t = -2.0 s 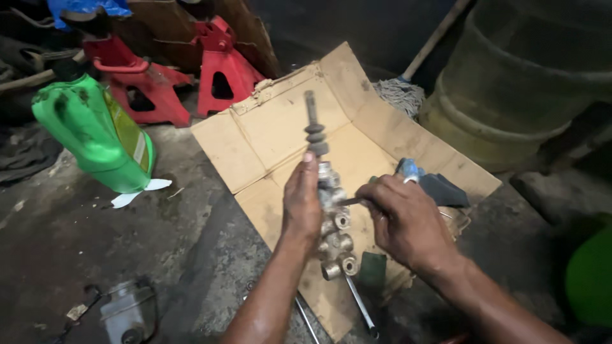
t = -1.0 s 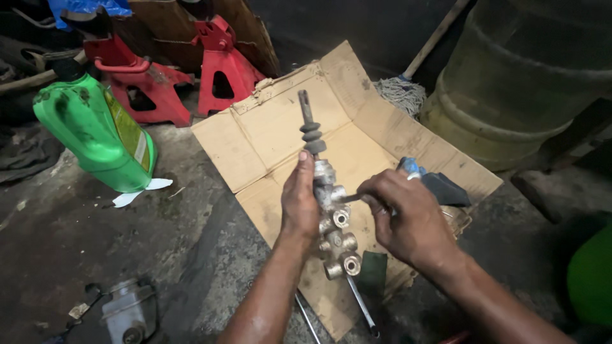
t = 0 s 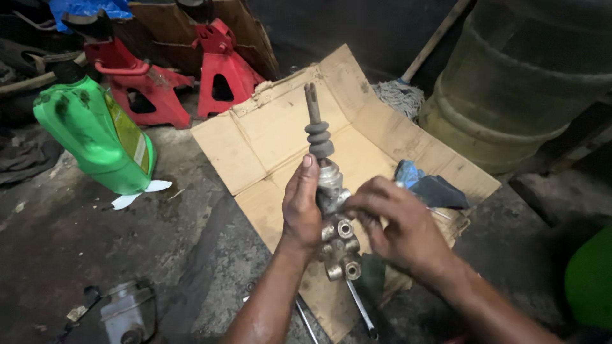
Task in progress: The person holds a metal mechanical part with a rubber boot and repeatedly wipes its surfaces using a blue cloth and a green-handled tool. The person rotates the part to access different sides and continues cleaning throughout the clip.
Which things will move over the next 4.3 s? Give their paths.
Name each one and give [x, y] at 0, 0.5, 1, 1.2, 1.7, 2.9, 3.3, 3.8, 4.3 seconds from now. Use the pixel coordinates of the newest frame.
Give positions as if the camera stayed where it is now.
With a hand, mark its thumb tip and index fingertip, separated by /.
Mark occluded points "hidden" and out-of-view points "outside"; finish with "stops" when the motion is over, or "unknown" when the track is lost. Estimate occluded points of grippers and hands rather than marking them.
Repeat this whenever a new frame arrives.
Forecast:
metal master cylinder with rubber boot: [331, 191] [325, 188] [333, 192] [333, 191] [345, 198] [344, 208] [325, 189] [331, 179] [324, 176]
small flat metal scraper blade: [343, 211] [347, 202] [353, 199] [352, 193] [365, 201] [361, 190] [372, 187] [372, 181] [352, 197]
left hand: [302, 156]/[330, 163] [302, 153]/[326, 164] [300, 164]/[326, 162] [303, 163]/[327, 166] [317, 169]/[338, 174] [341, 196]/[342, 180] [293, 164]/[306, 161] [316, 172]/[342, 174] [307, 172]/[333, 172]
right hand: [360, 213]/[346, 202] [363, 207]/[358, 196] [360, 203]/[362, 191] [361, 204]/[363, 191] [358, 204]/[363, 195] [360, 212]/[368, 196] [381, 201]/[382, 186] [380, 192]/[380, 188] [359, 208]/[363, 198]

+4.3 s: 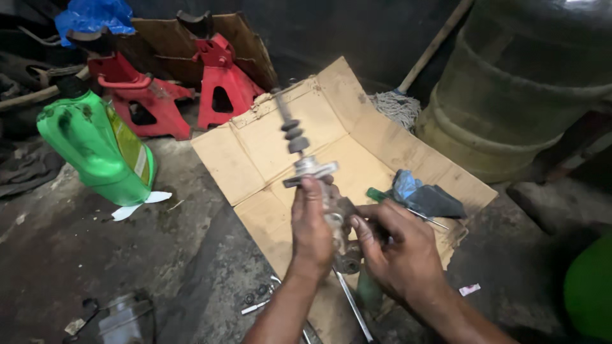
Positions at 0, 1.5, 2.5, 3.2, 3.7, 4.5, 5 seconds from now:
metal master cylinder with rubber boot: [321, 188] [319, 191] [330, 200] [330, 203] [330, 207] [316, 221] [330, 219]
small flat metal scraper blade: [349, 210] [342, 222] [347, 216] [345, 228] [350, 229] [334, 239] [349, 236]
left hand: [305, 185]/[331, 185] [300, 185]/[338, 184] [310, 189]/[340, 186] [314, 191]/[338, 187] [314, 196]/[338, 191] [296, 193]/[324, 203] [307, 198]/[338, 208]
right hand: [355, 221]/[359, 210] [355, 224]/[352, 214] [354, 222]/[355, 219] [351, 227]/[352, 228] [351, 230]/[355, 221] [341, 235]/[339, 224] [358, 239]/[357, 232]

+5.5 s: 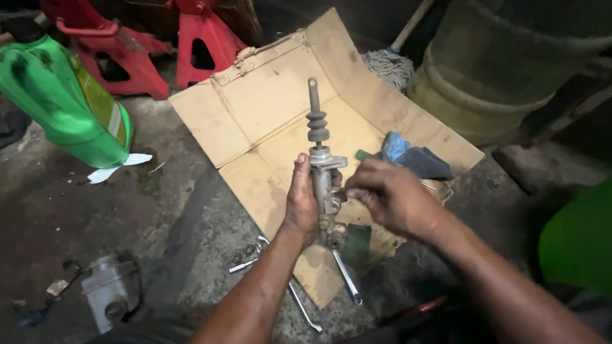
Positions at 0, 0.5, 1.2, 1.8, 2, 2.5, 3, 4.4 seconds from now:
metal master cylinder with rubber boot: [322, 177] [315, 173] [319, 169] [311, 167] [298, 168] [302, 167] [304, 173] [292, 168]
small flat metal scraper blade: [342, 194] [334, 187] [335, 183] [332, 179] [321, 190] [323, 189] [324, 191] [323, 182]
left hand: [297, 153]/[332, 163] [293, 155]/[326, 161] [296, 153]/[327, 157] [284, 151]/[309, 145] [274, 151]/[302, 148] [274, 154]/[299, 147] [283, 157]/[305, 152] [262, 156]/[297, 151]
right hand: [348, 196]/[342, 189] [346, 197]/[340, 189] [339, 191]/[340, 184] [334, 185]/[339, 190] [331, 191]/[339, 195] [329, 197]/[339, 203] [330, 191]/[339, 193] [331, 190]/[330, 187]

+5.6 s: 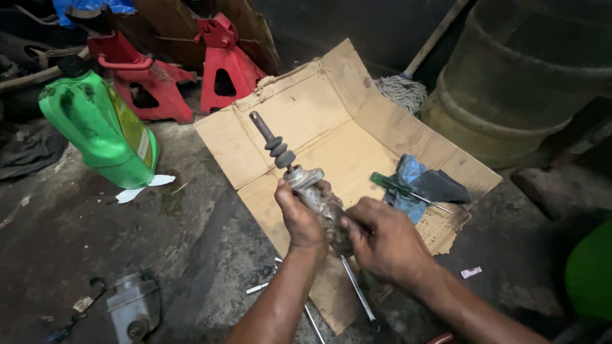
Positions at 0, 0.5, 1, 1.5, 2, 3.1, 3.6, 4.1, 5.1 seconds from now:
metal master cylinder with rubber boot: [311, 195] [321, 193] [320, 181] [336, 186] [335, 189] [334, 184] [338, 186] [337, 183] [345, 186]
small flat metal scraper blade: [338, 213] [353, 203] [351, 204] [356, 192] [354, 209] [351, 204] [357, 204] [355, 201] [357, 208]
left hand: [280, 182]/[318, 181] [293, 180]/[320, 172] [293, 168]/[329, 175] [315, 172]/[342, 181] [317, 173]/[338, 172] [314, 162]/[336, 163] [317, 164]/[340, 165] [316, 162]/[340, 168] [327, 164]/[353, 175]
right hand: [348, 223]/[349, 220] [359, 207]/[359, 188] [361, 215]/[361, 201] [363, 210]/[365, 195] [360, 210]/[365, 199] [363, 212]/[355, 196] [367, 208]/[363, 195] [366, 207]/[366, 198] [389, 208]/[368, 200]

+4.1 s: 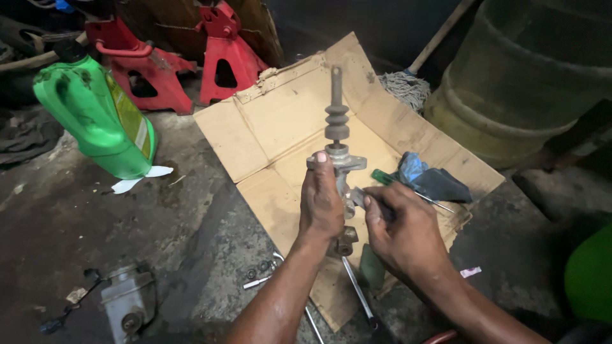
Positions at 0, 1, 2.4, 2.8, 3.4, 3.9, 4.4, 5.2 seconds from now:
metal master cylinder with rubber boot: [340, 178] [348, 181] [346, 184] [328, 179] [332, 177] [325, 177] [328, 177] [325, 173]
small flat metal scraper blade: [359, 197] [360, 203] [364, 192] [349, 196] [352, 180] [353, 194] [346, 185] [363, 188]
left hand: [320, 156]/[344, 163] [331, 158]/[357, 170] [321, 155]/[358, 172] [293, 155]/[327, 165] [298, 158]/[333, 174] [296, 157]/[331, 175] [293, 158]/[328, 165] [302, 154]/[333, 162]
right hand: [369, 203]/[369, 194] [393, 204]/[372, 196] [374, 202]/[369, 191] [364, 210]/[358, 187] [364, 206]/[359, 177] [363, 211]/[358, 182] [360, 210]/[353, 177] [375, 195]/[365, 184]

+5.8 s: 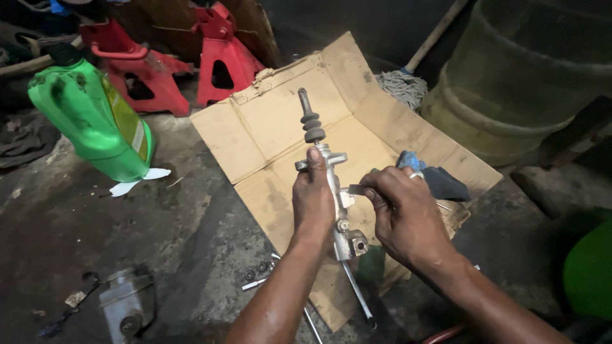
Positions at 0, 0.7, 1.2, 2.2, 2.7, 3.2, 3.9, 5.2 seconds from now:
metal master cylinder with rubber boot: [331, 179] [334, 175] [349, 181] [344, 180] stops
small flat metal scraper blade: [358, 189] [360, 195] [359, 200] [357, 199] [357, 199] [356, 201] [348, 212] [349, 205]
left hand: [311, 149]/[334, 170] [308, 153]/[342, 163] [326, 158]/[355, 163] [327, 157]/[357, 166] [328, 156]/[356, 164] stops
right hand: [372, 193]/[366, 187] [375, 194]/[372, 184] [373, 206]/[363, 197] [368, 206]/[366, 198] [367, 205]/[365, 198] [367, 207]/[359, 196] [356, 212]/[355, 206] [356, 205]/[356, 200]

